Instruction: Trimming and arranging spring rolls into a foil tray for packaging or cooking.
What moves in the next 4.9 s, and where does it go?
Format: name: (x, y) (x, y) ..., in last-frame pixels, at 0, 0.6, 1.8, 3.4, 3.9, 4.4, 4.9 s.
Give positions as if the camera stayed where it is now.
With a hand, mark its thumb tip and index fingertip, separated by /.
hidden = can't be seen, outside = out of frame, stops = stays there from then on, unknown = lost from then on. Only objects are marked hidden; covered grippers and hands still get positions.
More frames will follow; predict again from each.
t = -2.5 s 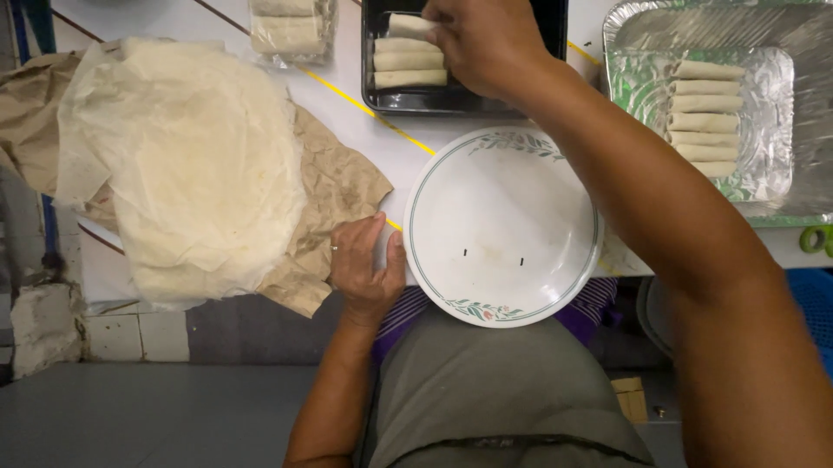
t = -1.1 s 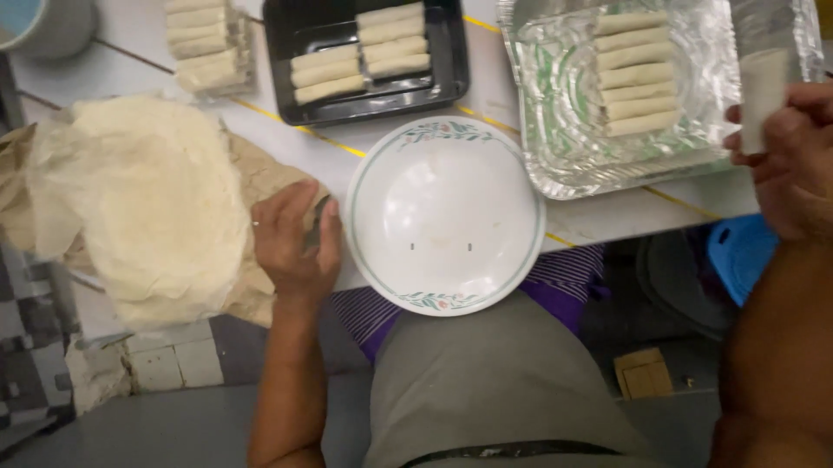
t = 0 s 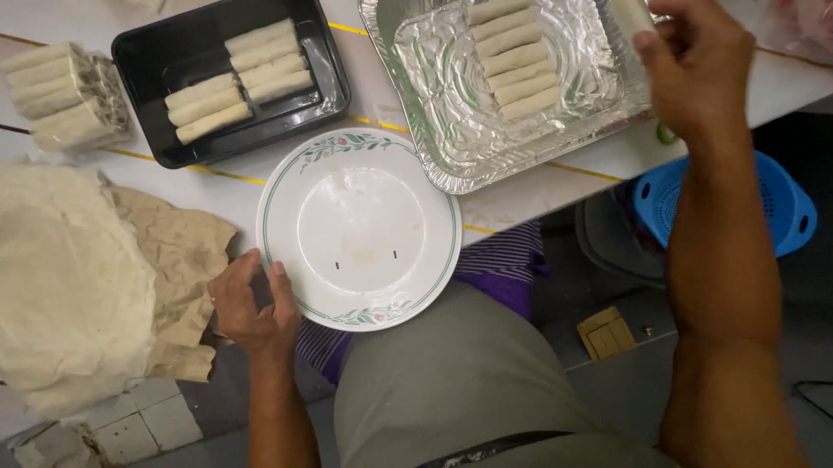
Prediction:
pale spring roll: (633, 18) (572, 26) (575, 48) stops
left hand: (272, 262)/(254, 256) (270, 265)/(251, 256) (237, 133)/(213, 103) (201, 126)/(212, 128) (170, 128)/(187, 112) (171, 135)/(200, 140) (200, 147)/(179, 131)
right hand: (643, 34)/(648, 7) (578, 42)/(587, 9) (663, 55)/(660, 60) unknown

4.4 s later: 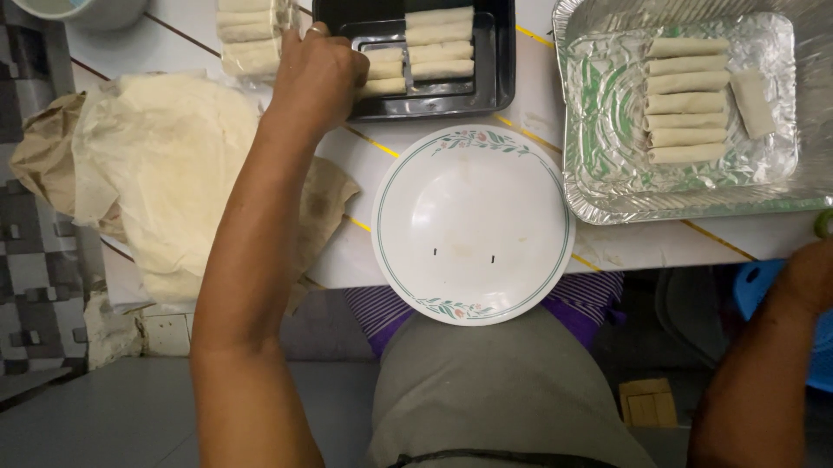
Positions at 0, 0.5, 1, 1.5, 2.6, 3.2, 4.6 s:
pale spring roll: (752, 104) (752, 104) (752, 104) (751, 94) (750, 92) (679, 118) (602, 136)
left hand: (328, 81)/(350, 92) (362, 101)/(355, 81) (379, 165)/(371, 154) (382, 189)/(373, 174) (388, 191)/(378, 171) (396, 191)/(386, 174) (418, 201)/(409, 180)
right hand: (820, 235)/(806, 237) outside (804, 128)/outside (752, 115)/(785, 68) (754, 110)/(783, 62) (700, 133)/(693, 78) (736, 80)/(737, 83)

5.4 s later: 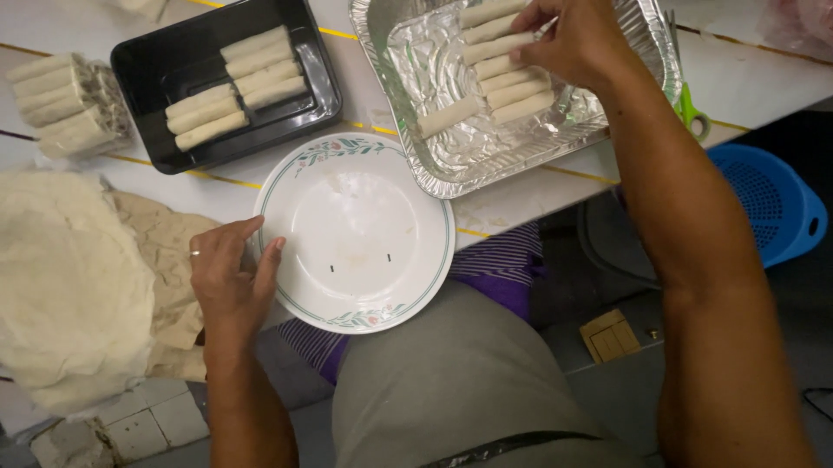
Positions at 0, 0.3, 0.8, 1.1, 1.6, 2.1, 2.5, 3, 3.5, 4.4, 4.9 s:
pale spring roll: (498, 48) (493, 49) (492, 50) (498, 44) (369, 28) (223, 61) (194, 75) (187, 87) (190, 80) stops
left hand: (278, 239)/(261, 224) (273, 242)/(256, 227) (239, 258)/(214, 249) (222, 273)/(192, 263) (246, 273)/(207, 269) (231, 273)/(210, 267) (227, 267)/(206, 261) (231, 266)/(207, 258) (232, 265)/(210, 259) (238, 265)/(216, 261) (239, 262)/(221, 256)
right hand: (512, 60)/(518, 35) (508, 48)/(514, 33) (497, 65)/(503, 37) (507, 54)/(512, 35) (376, 42)/(369, 25) (225, 62)/(223, 58) (195, 73)/(193, 70) (188, 86)/(185, 76) (191, 62)/(183, 54) (336, 19)/(352, 19) (464, 115)/(451, 87)

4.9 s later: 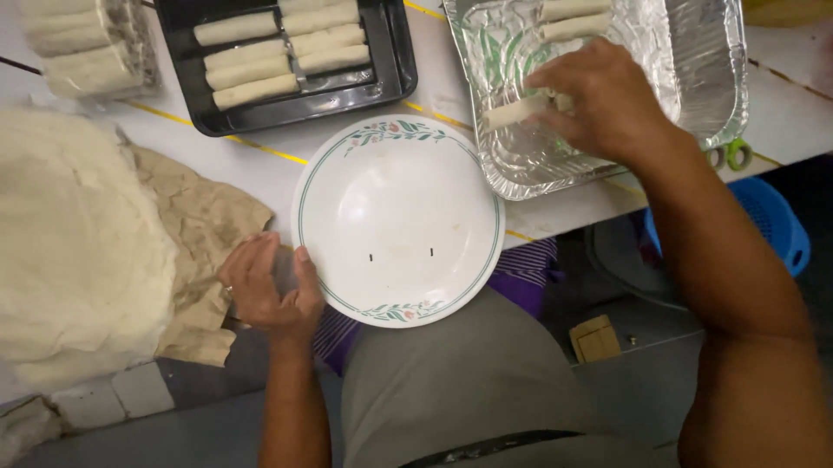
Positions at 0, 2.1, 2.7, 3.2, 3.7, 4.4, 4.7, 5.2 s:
pale spring roll: (515, 112) hidden (226, 14) stops

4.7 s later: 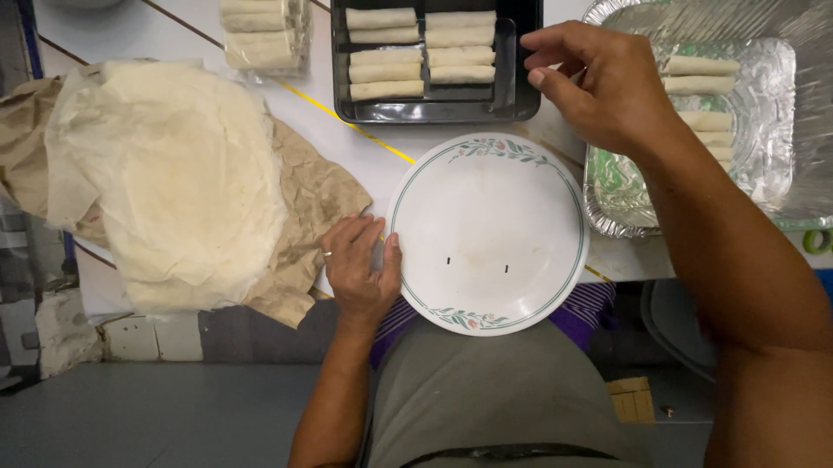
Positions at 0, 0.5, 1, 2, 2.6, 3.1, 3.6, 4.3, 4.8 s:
pale spring roll: (708, 121) (708, 121) (708, 121) (708, 121) (686, 121) (688, 124) (700, 112) (552, 46) (460, 36)
right hand: (537, 72)/(526, 43) (666, 46)/(665, 21) (831, 87)/(830, 80) (784, 102)/(789, 89) (699, 125)/(701, 103) (700, 131)/(700, 112) (705, 124)/(710, 105) (558, 61)/(559, 41) (468, 49)/(469, 36)

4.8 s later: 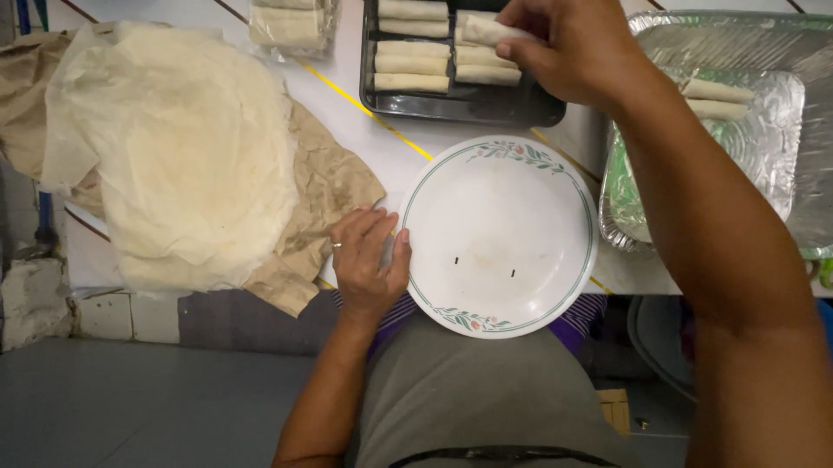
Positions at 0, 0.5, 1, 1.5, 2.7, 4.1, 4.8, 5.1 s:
pale spring roll: (496, 34) (456, 33) (406, 55) (404, 83) (409, 42) (410, 43) (409, 45) (438, 46)
right hand: (502, 48)/(504, 35) (460, 44)/(462, 27) (418, 66)/(419, 51) (415, 94)/(415, 76) (420, 24)/(415, 32) (421, 31)/(415, 27) (412, 60)/(413, 36) (444, 64)/(441, 40)

